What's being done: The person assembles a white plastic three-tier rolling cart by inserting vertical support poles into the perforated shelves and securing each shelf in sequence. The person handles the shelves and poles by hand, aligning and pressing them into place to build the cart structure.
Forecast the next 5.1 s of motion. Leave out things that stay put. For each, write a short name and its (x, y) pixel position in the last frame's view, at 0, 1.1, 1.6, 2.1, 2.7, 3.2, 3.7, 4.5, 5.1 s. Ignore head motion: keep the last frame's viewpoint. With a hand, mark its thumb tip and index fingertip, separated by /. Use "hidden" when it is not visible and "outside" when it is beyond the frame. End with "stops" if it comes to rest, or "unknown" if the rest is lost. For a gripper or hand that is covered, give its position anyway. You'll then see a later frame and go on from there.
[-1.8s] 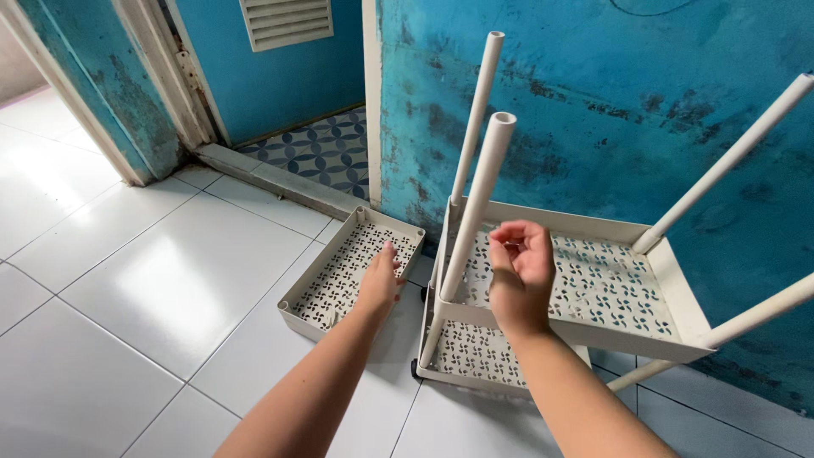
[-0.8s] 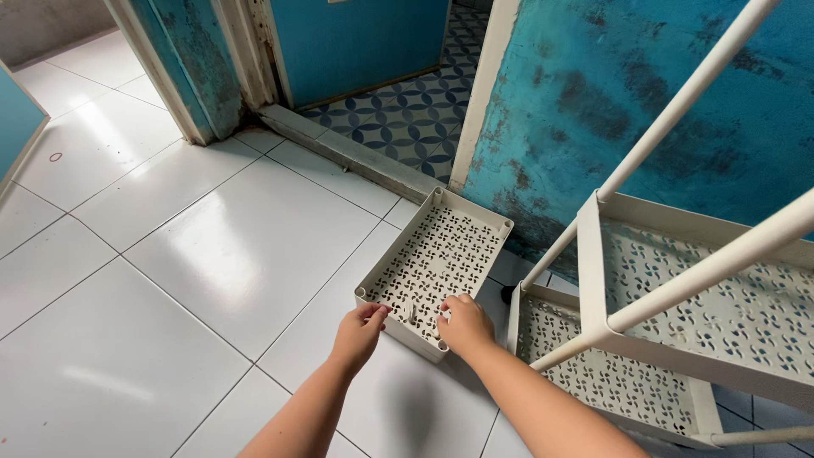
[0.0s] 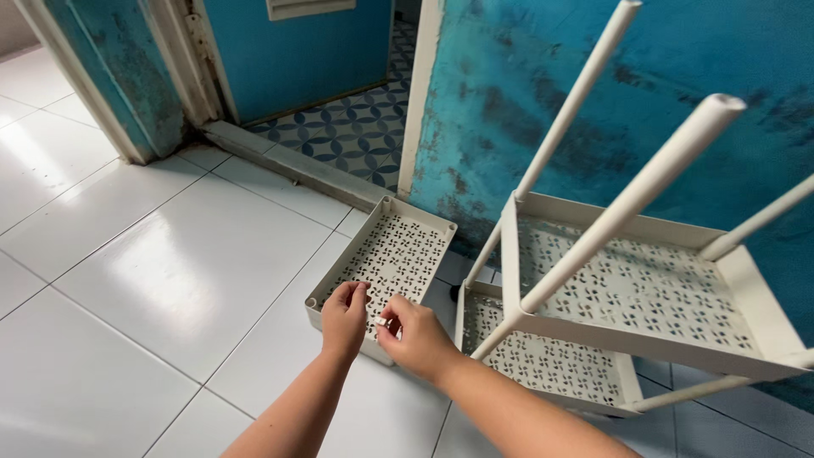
small white plastic hook clip: (382, 324) outside outside (761, 289) (770, 284) (795, 284) (792, 285) outside outside
left hand: (361, 286)/(368, 287) (666, 339)/(631, 329) (647, 297)/(624, 302) (629, 303)/(607, 310) (612, 302)/(599, 292) (614, 300)/(604, 292) (613, 299)/(601, 292) (617, 294)/(611, 287) (507, 314)/(514, 309)
right hand: (379, 328)/(385, 319) outside outside (744, 292)/(741, 280) (747, 297)/(743, 291) (773, 291)/(772, 279) (763, 293)/(761, 282) (813, 284)/outside (659, 374)/(685, 383)

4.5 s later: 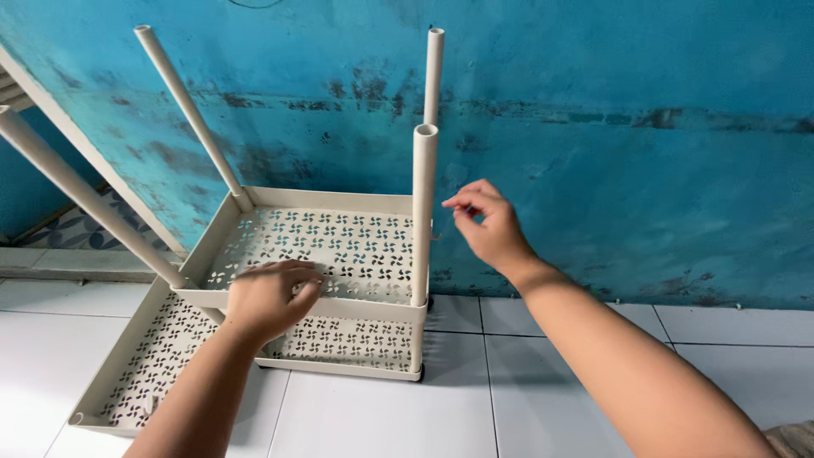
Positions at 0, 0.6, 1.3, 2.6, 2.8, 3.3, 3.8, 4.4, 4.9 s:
small white plastic hook clip: (150, 402) (158, 399) (166, 396) (163, 288) (177, 270) (313, 279) (493, 263) (440, 238) (427, 238)
left hand: (312, 283)/(321, 275) (213, 347)/(219, 339) (66, 448)/(78, 431) (158, 298)/(163, 289) (174, 277)/(186, 279) (303, 269)/(313, 264) (373, 243)/(375, 234) (398, 266)/(391, 260) (399, 264)/(388, 259)
right hand: (454, 209)/(446, 204) (243, 372)/(244, 377) (176, 398)/(172, 390) (164, 299)/(150, 285) (181, 277)/(167, 269) (316, 294)/(307, 288) (499, 291)/(476, 267) (442, 253)/(438, 233) (435, 255)/(426, 234)

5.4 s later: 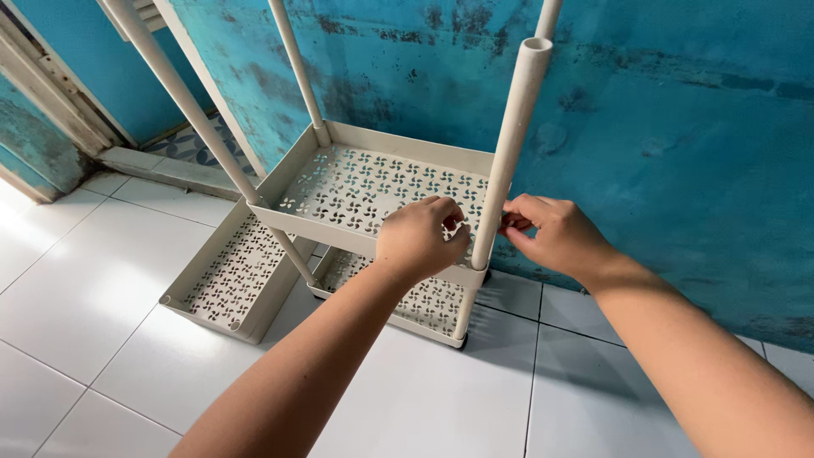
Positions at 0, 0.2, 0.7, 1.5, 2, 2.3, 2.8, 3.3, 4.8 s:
white perforated shelf tray: (239, 270) (239, 270) (239, 270) (239, 270) (259, 263) (261, 259) (241, 260) (102, 244) outside
small white plastic hook clip: (504, 219) (502, 220) (476, 217) (412, 209) (412, 209) (412, 209) (412, 209) (412, 209) hidden
left hand: (464, 231)/(454, 224) (464, 230)/(454, 222) (455, 224)/(447, 227) (279, 259)/(275, 245) (242, 318)/(234, 325) (264, 318)/(269, 324) (215, 297)/(228, 307) (54, 291)/(92, 298) outside
right hand: (504, 229)/(501, 213) (502, 235)/(502, 222) (523, 224)/(515, 218) (282, 282)/(279, 269) (257, 216)/(258, 193) (250, 217)/(254, 205) (247, 225)/(249, 211) (214, 231)/(212, 216) outside

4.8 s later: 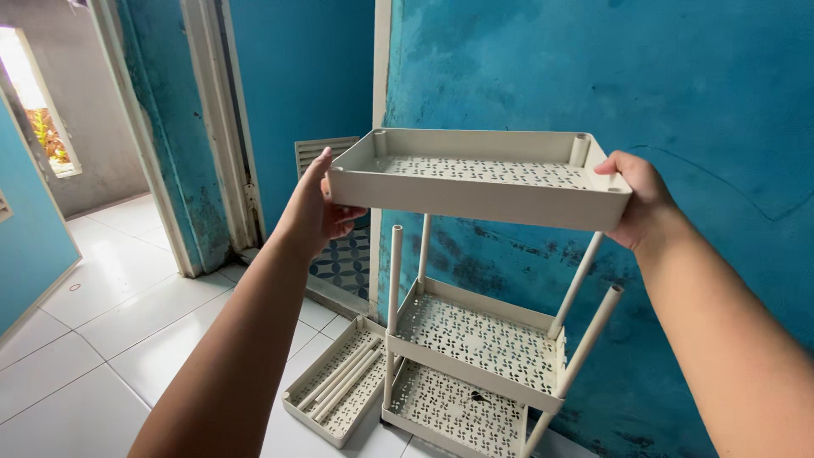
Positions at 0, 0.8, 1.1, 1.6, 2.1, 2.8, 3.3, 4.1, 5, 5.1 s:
white rolling cart frame with poles: (477, 341) (477, 341) (477, 341) (477, 341) (477, 341) (477, 341) (482, 337) (465, 335) (458, 341) (459, 343)
white perforated shelf tray: (477, 176) (526, 215) (522, 215) (523, 213) (516, 222) (516, 220) (514, 220) (504, 217) (468, 213) (469, 212)
left hand: (328, 157)/(355, 183) (396, 194)/(405, 212) (403, 190)/(409, 203) (404, 198)/(412, 220) (400, 201)/(408, 213) (604, 272)/(626, 300) (625, 258)/(625, 268) (512, 241)/(525, 308) (548, 242)/(536, 244) (540, 244)/(531, 247)
right hand: (601, 161)/(571, 165) (637, 217)/(614, 217) (627, 221)/(605, 221) (631, 225)/(607, 224) (627, 232)/(602, 232) (623, 233)/(581, 238) (636, 237)/(594, 244) (614, 271)/(596, 267) (560, 255)/(529, 269) (557, 256)/(527, 270)

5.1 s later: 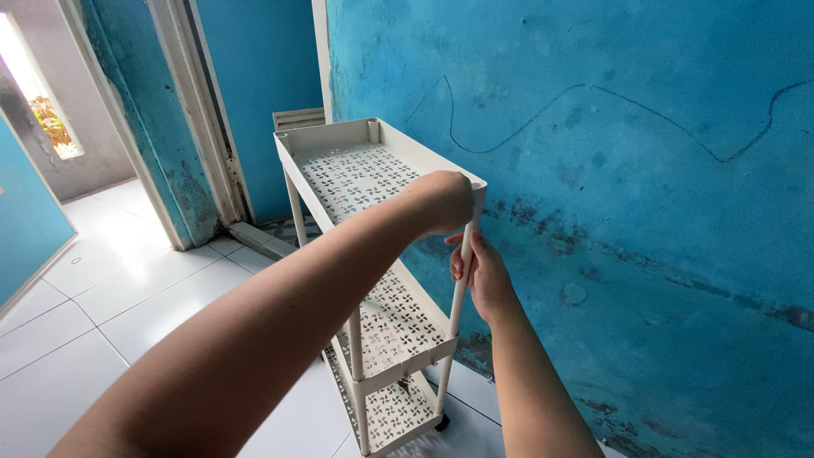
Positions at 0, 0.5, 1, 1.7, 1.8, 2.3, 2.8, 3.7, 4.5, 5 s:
white rolling cart frame with poles: (388, 321) (385, 319) (384, 322) (344, 325) (341, 317) (325, 305) (315, 297) (317, 302) (312, 296) (312, 311)
white perforated shelf tray: (369, 182) (369, 187) (366, 189) (335, 189) (322, 189) (309, 177) (284, 171) (299, 177) (292, 175) (301, 201)
left hand: (458, 215)/(452, 219) (458, 224)/(461, 234) (456, 231)/(455, 238) (352, 244)/(312, 249) (312, 230)/(284, 240) (194, 195)/(205, 194) (351, 225)/(331, 177) (201, 154)/(147, 164) (217, 177)/(205, 201) (208, 165)/(183, 181)
right hand: (477, 228)/(447, 244) (489, 178)/(457, 222) (479, 189)/(457, 222) (452, 208)/(455, 208) (449, 207)/(456, 201) (442, 150)/(415, 183) (408, 152)/(389, 185) (399, 149)/(399, 175) (378, 152)/(387, 171) (380, 134)/(377, 164)

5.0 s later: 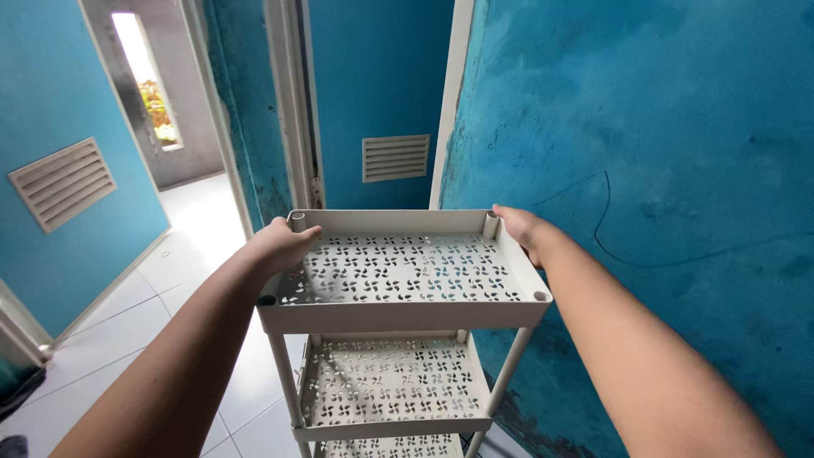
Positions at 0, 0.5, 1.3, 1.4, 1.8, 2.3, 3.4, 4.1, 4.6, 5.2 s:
white rolling cart frame with poles: (392, 379) (413, 376) (399, 376) (395, 375) (359, 378) (369, 386) (361, 415) (365, 418) (386, 433) (418, 446)
white perforated shelf tray: (401, 270) (397, 275) (403, 269) (393, 271) (423, 267) (426, 277) (447, 299) (443, 298) (430, 301) (446, 297)
left hand: (320, 230)/(292, 238) (312, 240)/(275, 239) (292, 236)/(286, 253) (296, 246)/(295, 260) (329, 264)/(328, 274) (331, 261)/(328, 259) (329, 256)/(350, 281) (323, 269)/(338, 288) (321, 276)/(305, 251) (399, 300)/(391, 296)
right hand: (492, 207)/(480, 233) (475, 196)/(461, 221) (446, 220)/(462, 196) (383, 231)/(398, 209) (311, 266)/(316, 265) (330, 279)/(333, 280) (312, 254)/(330, 277) (303, 262)/(315, 272) (372, 308)/(383, 294) (382, 355)/(394, 337)

